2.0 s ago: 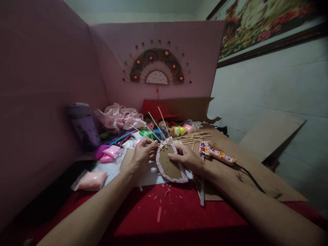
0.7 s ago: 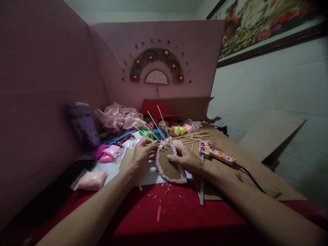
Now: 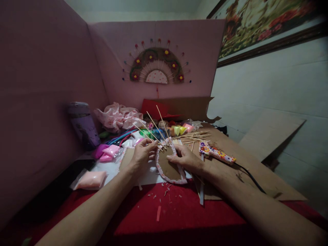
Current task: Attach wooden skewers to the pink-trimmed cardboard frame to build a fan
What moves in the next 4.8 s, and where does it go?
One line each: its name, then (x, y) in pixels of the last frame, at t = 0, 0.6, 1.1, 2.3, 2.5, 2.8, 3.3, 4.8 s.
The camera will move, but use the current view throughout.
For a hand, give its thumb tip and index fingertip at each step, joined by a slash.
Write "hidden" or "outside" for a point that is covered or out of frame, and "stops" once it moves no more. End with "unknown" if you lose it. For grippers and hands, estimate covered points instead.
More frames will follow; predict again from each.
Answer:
right hand: (167, 158)/(166, 155) (167, 159)/(167, 155) (167, 159)/(167, 156) (167, 161)/(166, 156) (167, 161)/(165, 157) (167, 161)/(165, 156) (166, 161)/(165, 157) (166, 152)/(166, 154)

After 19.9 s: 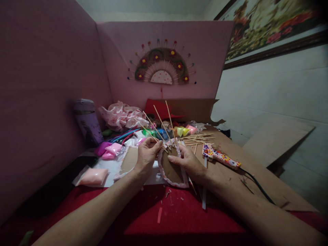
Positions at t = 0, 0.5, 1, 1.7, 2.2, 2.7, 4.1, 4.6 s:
right hand: (168, 157)/(168, 150) (168, 157)/(169, 151) (169, 153)/(168, 150) (170, 147)/(168, 150) (170, 148)/(168, 150) (168, 157)/(168, 150) stops

